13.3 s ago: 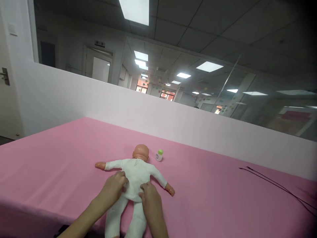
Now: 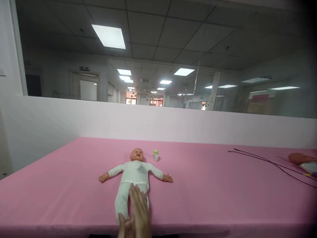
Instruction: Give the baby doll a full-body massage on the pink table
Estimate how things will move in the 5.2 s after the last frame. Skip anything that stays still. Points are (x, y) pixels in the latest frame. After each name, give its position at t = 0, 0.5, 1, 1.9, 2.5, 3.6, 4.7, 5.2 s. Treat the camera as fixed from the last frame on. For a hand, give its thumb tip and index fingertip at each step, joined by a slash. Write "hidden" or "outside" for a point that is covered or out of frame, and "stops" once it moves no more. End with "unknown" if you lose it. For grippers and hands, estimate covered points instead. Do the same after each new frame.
baby doll with white cloth body: (134, 177) (134, 177) (135, 181) (135, 184) (135, 184) (135, 182) stops

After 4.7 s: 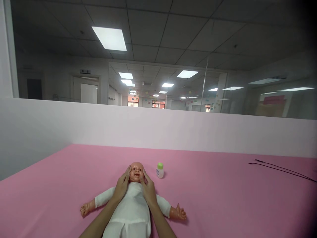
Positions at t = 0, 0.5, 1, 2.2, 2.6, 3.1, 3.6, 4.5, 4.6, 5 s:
left hand: (131, 173)/(132, 166) (130, 172)/(132, 166) (118, 191)/(117, 183) (110, 179)/(111, 174) (114, 182)/(113, 171) (118, 190)/(125, 186) (111, 185)/(113, 178) (113, 187)/(117, 182) (113, 192)/(122, 185) (113, 186)/(117, 181)

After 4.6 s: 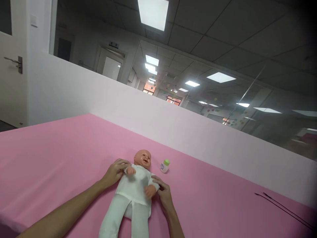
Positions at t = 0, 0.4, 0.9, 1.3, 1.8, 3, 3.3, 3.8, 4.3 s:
left hand: (123, 169)/(132, 167) (124, 165)/(128, 162) (123, 168)/(131, 166) (125, 166)/(130, 163) (123, 166)/(128, 164) (116, 155)/(107, 146) (113, 154)/(111, 150) (110, 156)/(111, 156) (119, 159)/(121, 155)
right hand: (152, 185)/(152, 181) (157, 180)/(157, 177) (152, 186)/(152, 182) (154, 182)/(155, 176) (151, 188)/(152, 183) (172, 179)/(179, 180) (172, 183)/(177, 183) (169, 182)/(167, 180) (162, 183)/(158, 183)

